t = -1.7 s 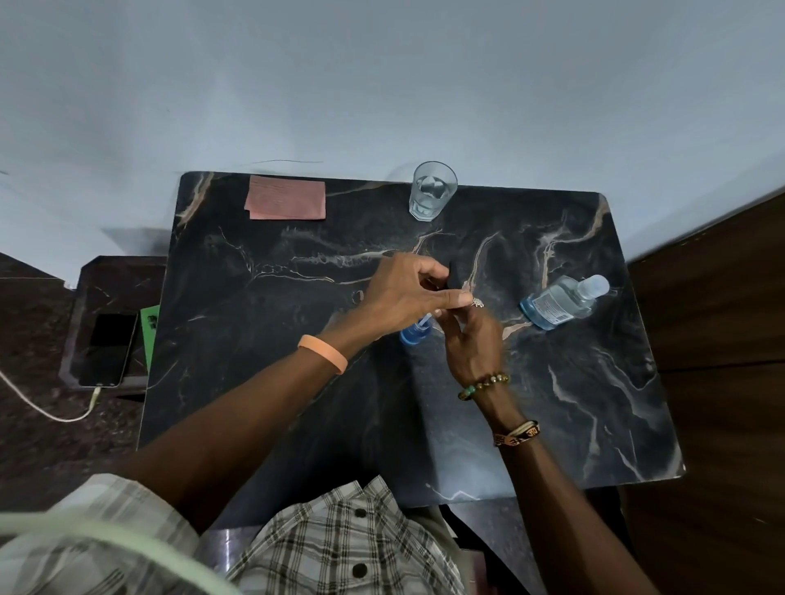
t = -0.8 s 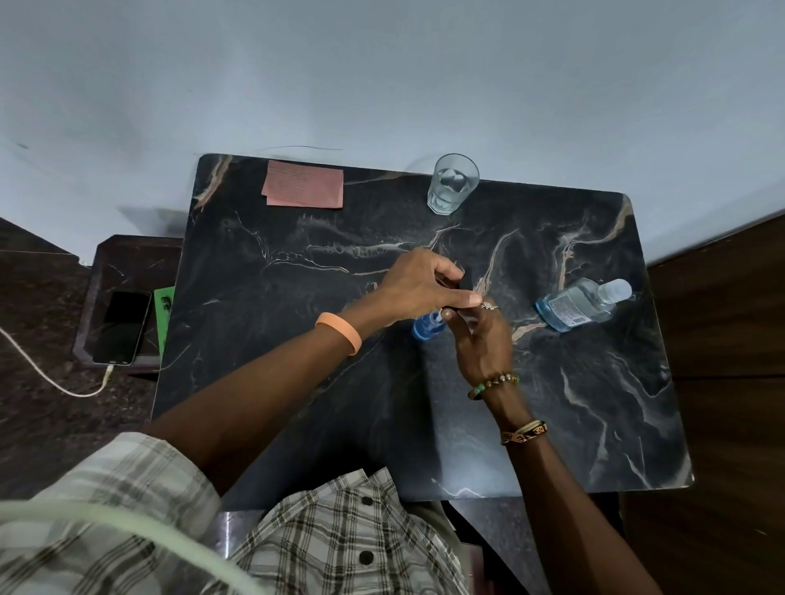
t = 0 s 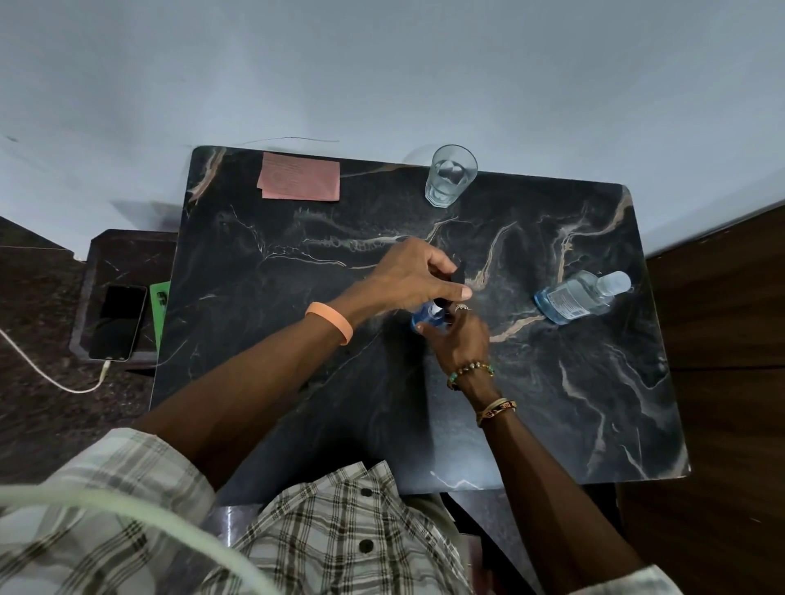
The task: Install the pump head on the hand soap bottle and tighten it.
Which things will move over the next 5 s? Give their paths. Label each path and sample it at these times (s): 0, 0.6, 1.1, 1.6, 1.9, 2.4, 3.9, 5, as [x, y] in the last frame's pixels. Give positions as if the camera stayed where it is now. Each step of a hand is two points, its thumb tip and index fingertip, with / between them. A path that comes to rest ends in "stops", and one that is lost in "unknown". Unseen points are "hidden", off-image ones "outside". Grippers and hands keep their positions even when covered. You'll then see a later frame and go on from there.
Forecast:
black pump head: [450, 277] [455, 294] [444, 300] stops
left hand: [472, 296]/[456, 277] [465, 309]/[460, 290] [454, 317]/[455, 306] [445, 323]/[441, 306] [446, 325]/[441, 306] [448, 323]/[446, 299] [445, 324]/[447, 293] [450, 324]/[446, 279]

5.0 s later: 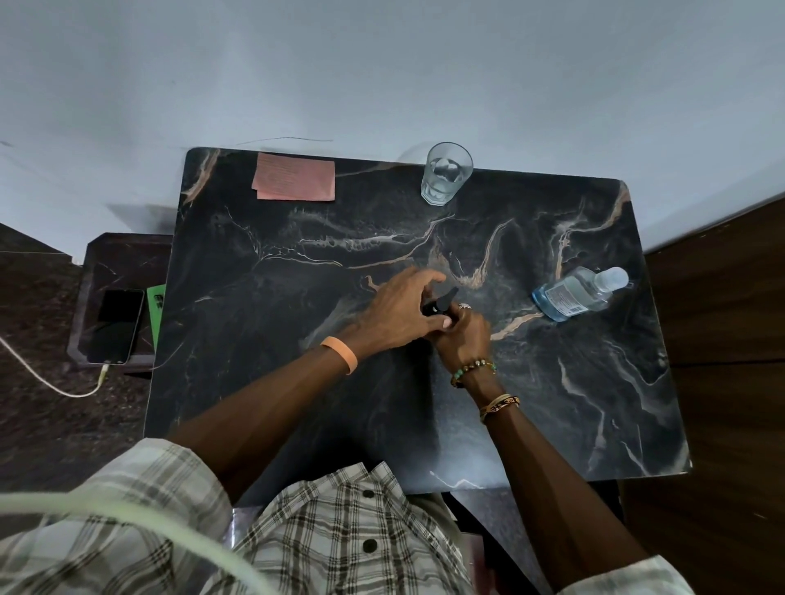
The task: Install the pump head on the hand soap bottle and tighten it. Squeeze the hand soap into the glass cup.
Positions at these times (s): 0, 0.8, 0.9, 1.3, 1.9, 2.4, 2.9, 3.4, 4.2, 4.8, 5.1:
clear glass cup: [445, 173] [445, 173] [445, 173] [445, 173] [445, 173] [445, 173] [445, 173] [445, 173] [447, 171] [425, 177] [357, 217]
left hand: [446, 322]/[442, 277] [442, 321]/[442, 287] [443, 324]/[446, 287] [446, 324]/[444, 290] [438, 321]/[442, 290] [439, 322]/[437, 292] [439, 321]/[436, 301] [389, 289]/[402, 256] [436, 206]/[422, 170] [431, 205]/[406, 173] [367, 240]/[340, 211]
right hand: [423, 327]/[428, 313] [421, 325]/[431, 313] [422, 326]/[434, 312] [419, 327]/[431, 311] [416, 326]/[429, 304] [416, 328]/[429, 307] [416, 328]/[430, 307] [458, 318]/[474, 278] [442, 205]/[462, 169] [404, 206]/[428, 157] [339, 257]/[356, 199]

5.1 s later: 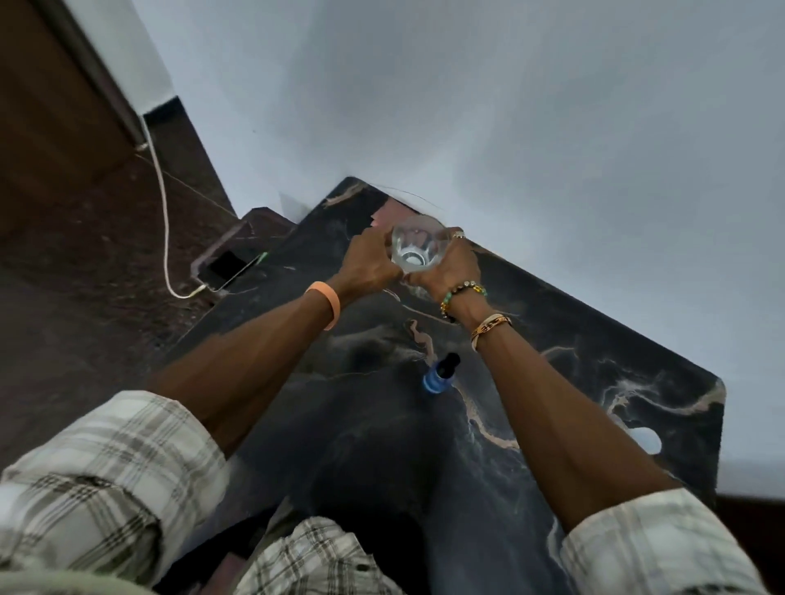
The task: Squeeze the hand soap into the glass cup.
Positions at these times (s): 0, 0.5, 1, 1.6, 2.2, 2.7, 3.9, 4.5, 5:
blue hand soap bottle: [437, 380] [437, 380] [437, 380] [437, 380] [437, 380] [437, 380] [386, 316] [370, 353] [356, 359]
black pump head: [449, 363] [449, 363] [449, 363] [449, 363] [449, 363] [449, 363] [382, 287] [364, 318] [341, 328]
clear glass cup: [418, 244] [330, 306] [315, 333] [317, 337] [330, 353] [330, 353] [330, 353] [325, 335] [322, 333]
left hand: [421, 274]/[413, 244] [341, 333]/[326, 294] [334, 348]/[314, 319] [338, 353]/[315, 323] [326, 289]/[339, 252] [432, 387]/[439, 357] [364, 326]/[357, 289] [350, 355]/[306, 309] [344, 353]/[306, 312]
right hand: [392, 273]/[431, 243] [318, 335]/[352, 287] [317, 362]/[341, 313] [321, 365]/[343, 315] [440, 277]/[430, 237] [469, 377]/[458, 350] [367, 322]/[388, 291] [343, 364]/[375, 299] [341, 373]/[340, 304]

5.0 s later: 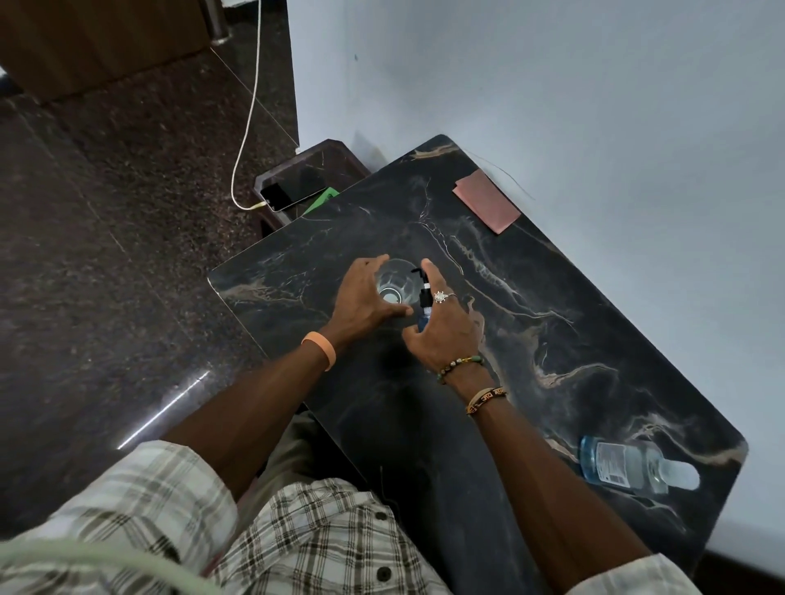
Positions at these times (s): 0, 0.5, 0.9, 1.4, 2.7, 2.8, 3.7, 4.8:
blue hand soap bottle: [424, 318] [421, 314] [423, 318] [423, 316] [419, 317] [420, 318] [420, 319] [493, 370]
black pump head: [423, 285] [417, 292] [418, 292] [421, 282] [414, 292] [415, 291] [420, 285] [515, 344]
left hand: [411, 309]/[381, 259] [409, 308]/[381, 257] [410, 309]/[380, 258] [409, 309]/[382, 259] [408, 310]/[381, 260] [408, 310]/[381, 260] [409, 310]/[381, 258] [470, 376]/[496, 356]
right hand: [407, 327]/[427, 261] [412, 331]/[420, 270] [414, 332]/[420, 273] [410, 324]/[427, 258] [413, 335]/[417, 270] [412, 335]/[420, 270] [402, 319]/[430, 259] [479, 370]/[503, 346]

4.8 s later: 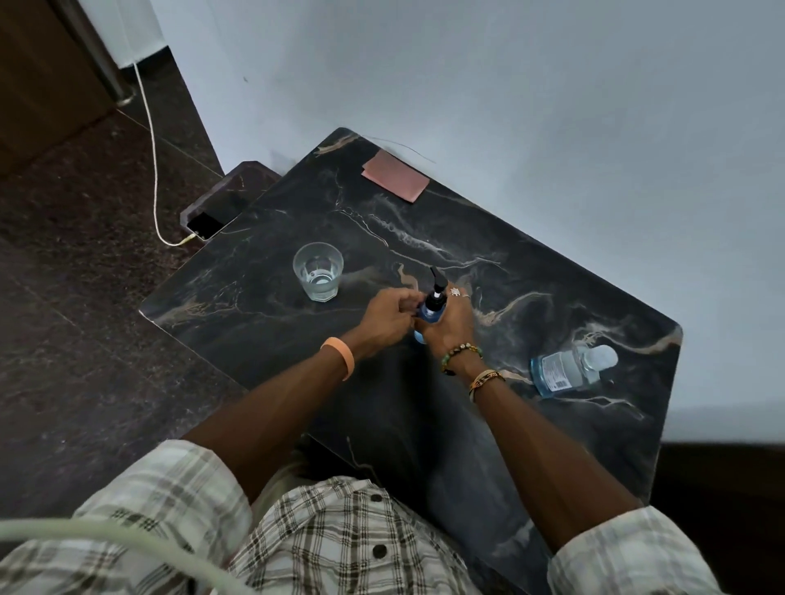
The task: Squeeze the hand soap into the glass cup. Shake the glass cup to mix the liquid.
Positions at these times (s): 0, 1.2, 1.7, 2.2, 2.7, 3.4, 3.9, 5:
blue hand soap bottle: [428, 319] [434, 347] stops
black pump head: [437, 288] [450, 328] stops
clear glass cup: [319, 271] [319, 271] [319, 271] [319, 271] [320, 268] [328, 260] [391, 218] [537, 193]
left hand: [406, 330]/[426, 305] [372, 241]/[387, 224] [295, 222]/[306, 184] [282, 279]/[303, 236] [297, 295]/[317, 258] [321, 282]/[329, 254] [387, 238]/[392, 214] [519, 206]/[528, 182]
right hand: [412, 321]/[428, 293] [437, 271]/[484, 228] [326, 242]/[361, 180] [315, 295]/[349, 232] [304, 306]/[338, 269] [304, 284]/[339, 260] [366, 241]/[401, 223] [508, 205]/[546, 198]

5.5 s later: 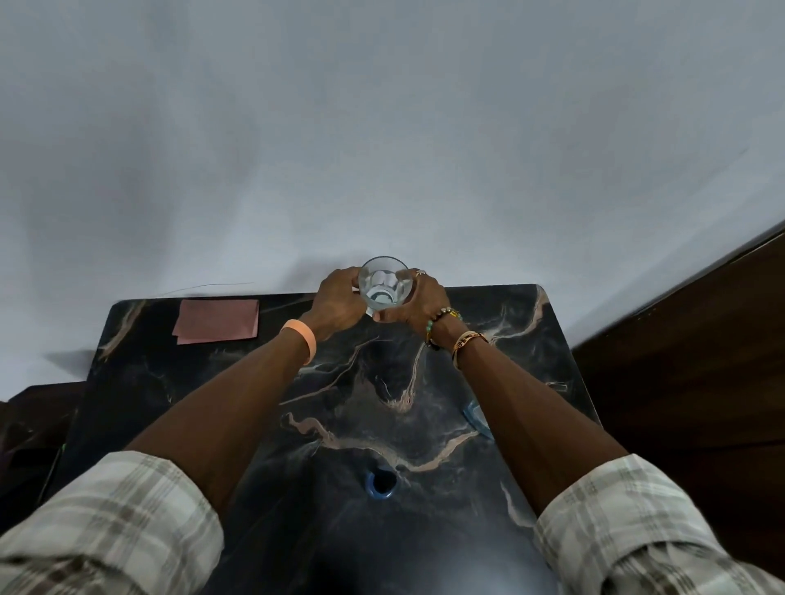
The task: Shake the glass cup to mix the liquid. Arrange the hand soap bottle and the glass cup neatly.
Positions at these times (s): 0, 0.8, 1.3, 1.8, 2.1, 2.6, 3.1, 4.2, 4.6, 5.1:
blue hand soap bottle: [380, 485] [380, 485] [380, 485] [380, 485] [380, 485] [380, 485] [380, 485] [354, 447] [322, 401] [306, 355]
black pump head: [384, 482] [384, 482] [384, 482] [384, 482] [384, 482] [384, 482] [384, 482] [356, 435] [325, 387] [302, 332]
clear glass cup: [384, 285] [382, 293] [378, 302] stops
left hand: [378, 296]/[372, 277] [369, 313]/[364, 285] [363, 325]/[365, 296] [364, 327]/[368, 295] [345, 331]/[340, 294] [330, 370]/[344, 348] [347, 452]/[367, 437] [333, 471]/[348, 455] [306, 415]/[312, 394] [292, 372]/[292, 347]
right hand: [370, 312]/[392, 283] [366, 315]/[385, 293] [366, 327]/[380, 299] [367, 330]/[389, 298] [383, 337]/[419, 293] [402, 378]/[405, 348] [399, 484]/[403, 452] [359, 470]/[360, 436] [324, 426]/[327, 392] [309, 369]/[309, 342]

